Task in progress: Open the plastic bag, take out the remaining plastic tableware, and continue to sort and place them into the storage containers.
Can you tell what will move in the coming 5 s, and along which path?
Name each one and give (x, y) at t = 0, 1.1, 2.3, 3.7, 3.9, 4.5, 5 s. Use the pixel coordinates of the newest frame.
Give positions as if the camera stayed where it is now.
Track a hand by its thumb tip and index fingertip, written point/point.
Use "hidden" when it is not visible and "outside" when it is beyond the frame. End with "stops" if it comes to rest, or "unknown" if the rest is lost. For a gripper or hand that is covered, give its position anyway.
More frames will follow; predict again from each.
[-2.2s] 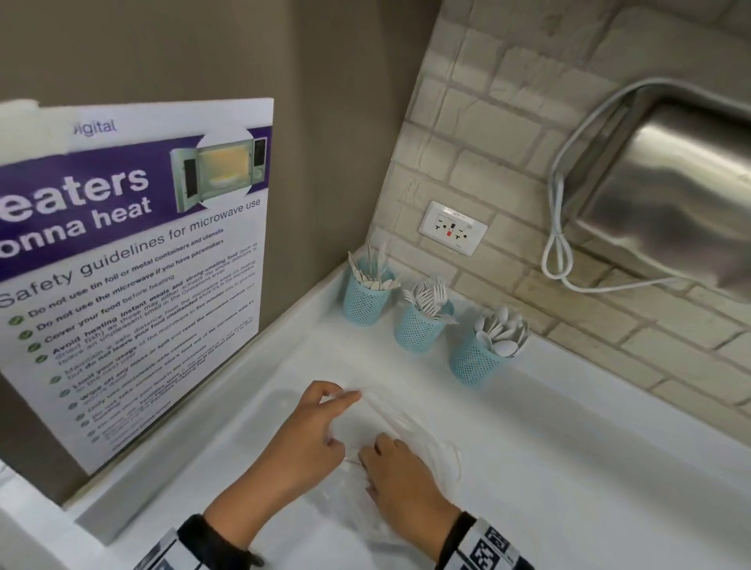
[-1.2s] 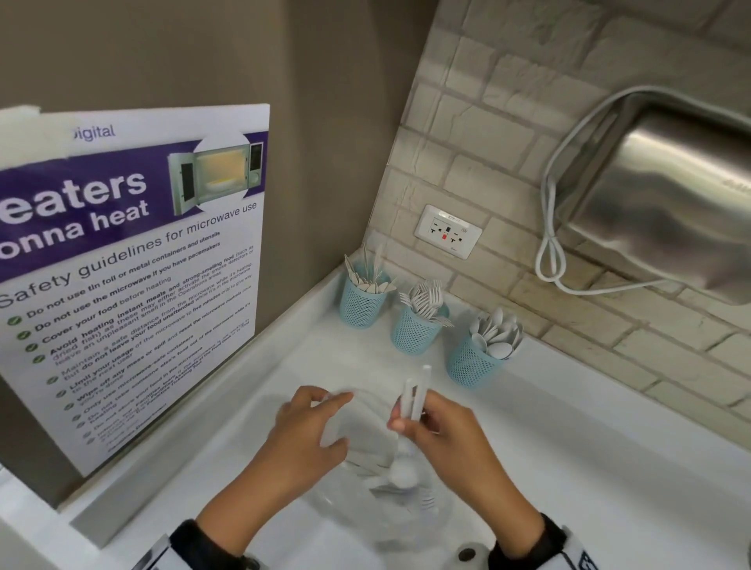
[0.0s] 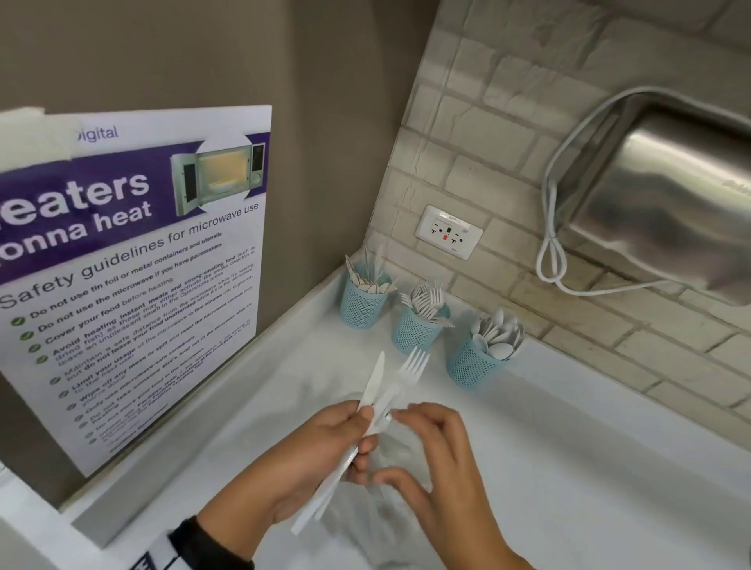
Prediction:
white plastic fork: (370, 429) (436, 402) (482, 303) (428, 304) hidden hidden hidden
white plastic fork: (366, 433) (354, 426) (482, 305) (428, 306) hidden hidden hidden
white plastic knife: (350, 437) (347, 407) (336, 399) (342, 406) (347, 399) (430, 293) (397, 279)
left hand: (373, 406)/(395, 426) (362, 404)/(382, 417) (355, 379)/(376, 393) (340, 401)/(358, 388) (347, 395)/(360, 386) (353, 397)/(361, 401) (344, 398)/(355, 400)
right hand: (374, 473)/(385, 415) (485, 359)/(453, 384) (511, 292)/(502, 295) (444, 314)/(439, 290) (403, 321)/(396, 317) (466, 282)/(462, 275) (423, 272)/(418, 262)

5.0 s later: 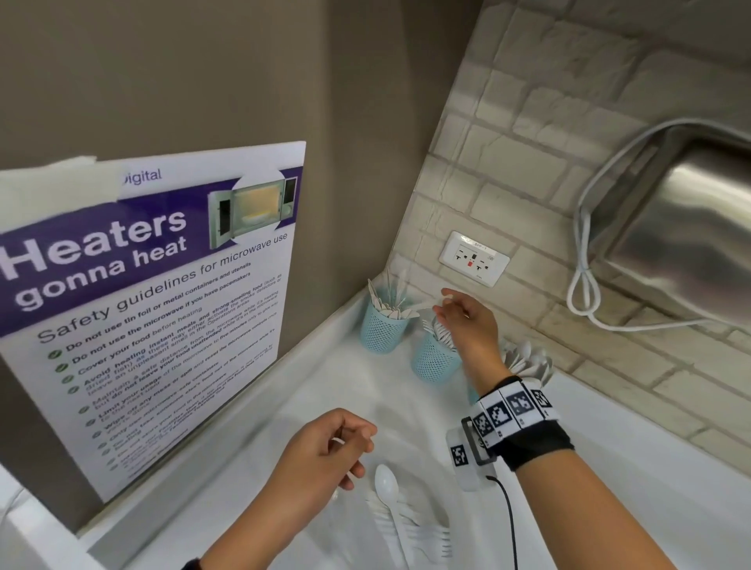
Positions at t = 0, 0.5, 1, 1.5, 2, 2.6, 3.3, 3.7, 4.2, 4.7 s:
clear plastic bag: (399, 511) (399, 511) (414, 506) (412, 503) (391, 515) (420, 546) stops
white plastic spoon: (395, 512) (395, 512) (396, 515) (388, 521) (424, 474) (464, 435) (472, 432) (448, 470) (408, 466) (438, 451)
pair of white plastic forks: (420, 532) (420, 532) (423, 516) (425, 501) (427, 487) (448, 446) (414, 429) (375, 431) (413, 447) (422, 465)
left hand: (364, 433)/(375, 436) (374, 450)/(387, 447) (355, 465)/(388, 435) (356, 464)/(387, 430) (355, 466)/(385, 428) (441, 513)/(435, 459) (399, 450)/(372, 472) (412, 444)/(401, 435) (416, 443)/(441, 439) (435, 466)/(442, 491)
right hand: (447, 301)/(442, 290) (436, 337)/(422, 327) (391, 541)/(396, 474) (396, 528)/(397, 503) (421, 508)/(406, 509) (448, 437)/(443, 424) (445, 446)/(443, 407) (416, 467)/(421, 440) (392, 487)/(382, 446) (437, 446)/(434, 438)

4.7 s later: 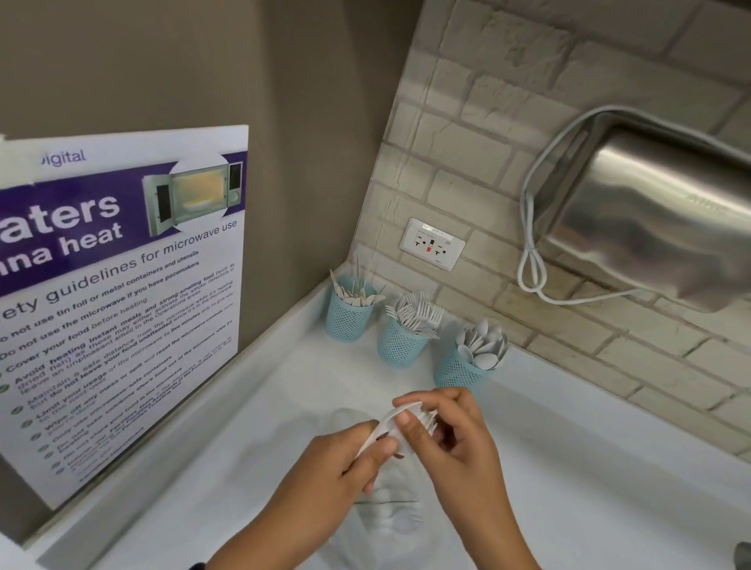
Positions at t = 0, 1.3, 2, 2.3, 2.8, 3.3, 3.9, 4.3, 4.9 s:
white plastic spoon: (393, 421) (499, 344) (482, 346) hidden hidden hidden hidden hidden hidden
pair of white plastic forks: (381, 437) (353, 410) (349, 403) (355, 407) (418, 361) (439, 309) (442, 312) (435, 314) (420, 315)
left hand: (393, 437)/(401, 460) (360, 425)/(376, 410) (353, 421)/(362, 405) (355, 417)/(368, 394) (351, 419)/(364, 395) (345, 416)/(354, 393) (337, 413)/(347, 391) (332, 412)/(342, 389) (348, 452)/(354, 443)
right hand: (394, 418)/(391, 411) (527, 346)/(520, 339) (501, 356)/(497, 330) (402, 368)/(387, 364) (450, 327)/(438, 329) (473, 296)/(462, 303) (459, 297)/(466, 284) (461, 300)/(460, 299) (433, 325)/(421, 312)

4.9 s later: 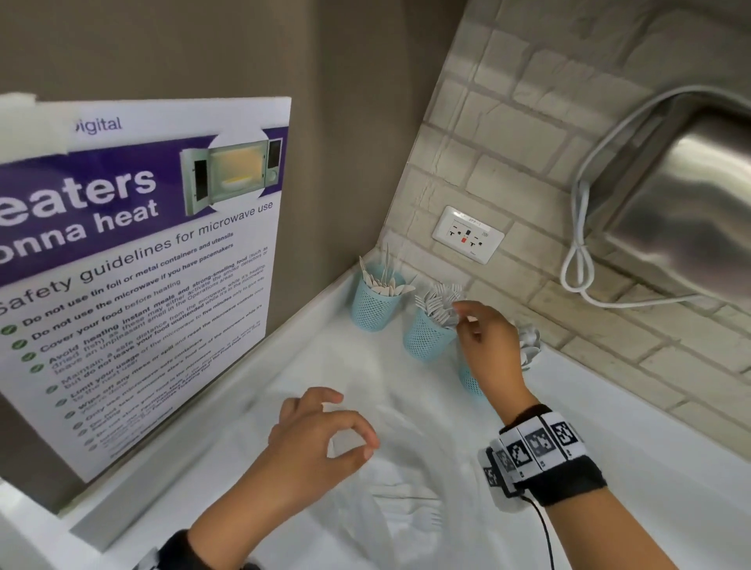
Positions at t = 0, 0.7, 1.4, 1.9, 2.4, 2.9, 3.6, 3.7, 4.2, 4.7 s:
clear plastic bag: (401, 482) (389, 491) (397, 468) (402, 481) (382, 474) (396, 488) (384, 463) (381, 456) (383, 484) (383, 484)
pair of white plastic forks: (453, 310) (471, 322) stops
white plastic knife: hidden hidden (398, 446) (376, 486) (399, 448) (367, 481) (399, 440) (427, 442) (427, 435) (396, 412)
white plastic knife: hidden hidden (391, 449) (375, 490) (389, 450) (366, 486) (388, 452) (392, 438) (418, 437) (382, 427)
white plastic knife: hidden hidden (388, 452) (387, 452) (387, 453) (386, 453) (385, 453) (388, 441) (406, 450) (380, 432)
white plastic fork: (408, 514) (402, 483) (397, 455) (396, 457) (396, 458) (396, 458) (396, 457) (401, 449) (417, 454) (408, 436)
left hand: (375, 449)/(382, 441) (328, 461)/(374, 417) (322, 452)/(385, 397) (344, 457)/(418, 412) (318, 443)/(371, 392) (341, 464)/(405, 407) (308, 435)/(360, 379) (305, 433)/(353, 371) (393, 492)/(408, 383) (359, 460)/(369, 440)
right hand: (467, 322)/(455, 307) (403, 508)/(397, 484) (397, 455)/(396, 468) (378, 495)/(386, 482) (401, 476)/(404, 501) (371, 495)/(372, 477) (395, 466)/(405, 487) (418, 464)/(424, 488) (415, 456)/(396, 474) (463, 411)/(433, 404)

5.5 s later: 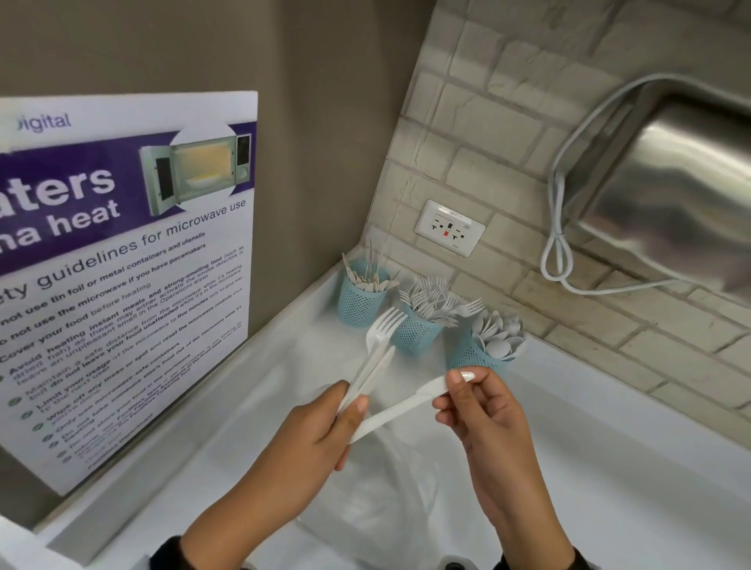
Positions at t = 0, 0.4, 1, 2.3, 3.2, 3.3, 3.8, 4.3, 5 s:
white plastic knife: (411, 403) (410, 429) (355, 443) (380, 278) hidden hidden hidden hidden hidden
white plastic knife: (356, 398) (348, 393) (358, 402) (378, 280) hidden hidden hidden hidden hidden
white plastic knife: (351, 396) (344, 392) (345, 393) (313, 372) (418, 263) (428, 249) (376, 273) hidden hidden
white plastic fork: (363, 370) (347, 365) (349, 369) (310, 347) (310, 344) (312, 342) (321, 346) (372, 367) (458, 305)
left hand: (366, 397)/(352, 436) (342, 382)/(359, 408) (352, 389)/(354, 411) (308, 384)/(331, 376) (311, 380)/(333, 375) (312, 378)/(333, 374) (312, 375)/(339, 377) (342, 389)/(365, 408) (326, 385)/(348, 405)
right hand: (452, 377)/(449, 383) (458, 361)/(442, 358) (390, 364)/(380, 369) (406, 272)/(401, 261) (447, 256)/(451, 258) (450, 247)/(456, 253) (396, 281)/(390, 276) (400, 337)/(391, 343) (492, 297)/(486, 276)

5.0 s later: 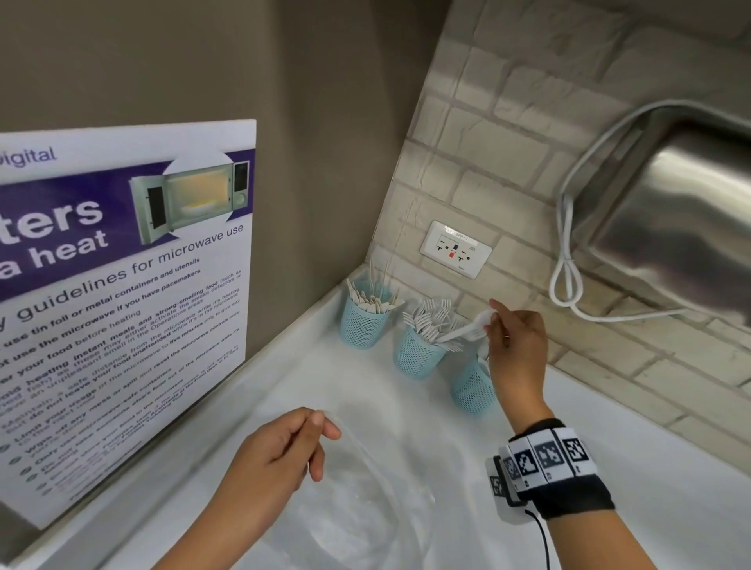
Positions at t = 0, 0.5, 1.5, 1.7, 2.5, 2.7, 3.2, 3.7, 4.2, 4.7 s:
bunch of white plastic knives: (372, 297) (372, 297) (372, 297) (372, 297) (372, 297) (372, 297) (365, 297) (379, 285) (367, 286) (364, 284)
left hand: (321, 416)/(342, 439) (305, 404)/(327, 429) (339, 358)/(342, 334) (335, 341)/(337, 323) (365, 311)/(348, 286) (376, 310)/(352, 288) (364, 308)/(364, 300) (383, 332)/(346, 298) (364, 306)/(356, 299) (361, 322)/(356, 308)
right hand: (498, 323)/(492, 301) (467, 329)/(462, 327) (374, 363)/(380, 332) (362, 343)/(384, 317) (363, 314)/(394, 298) (361, 317)/(397, 302) (342, 297)/(385, 275) (371, 269)/(379, 268) (369, 280)/(372, 273) (359, 292)/(376, 272)

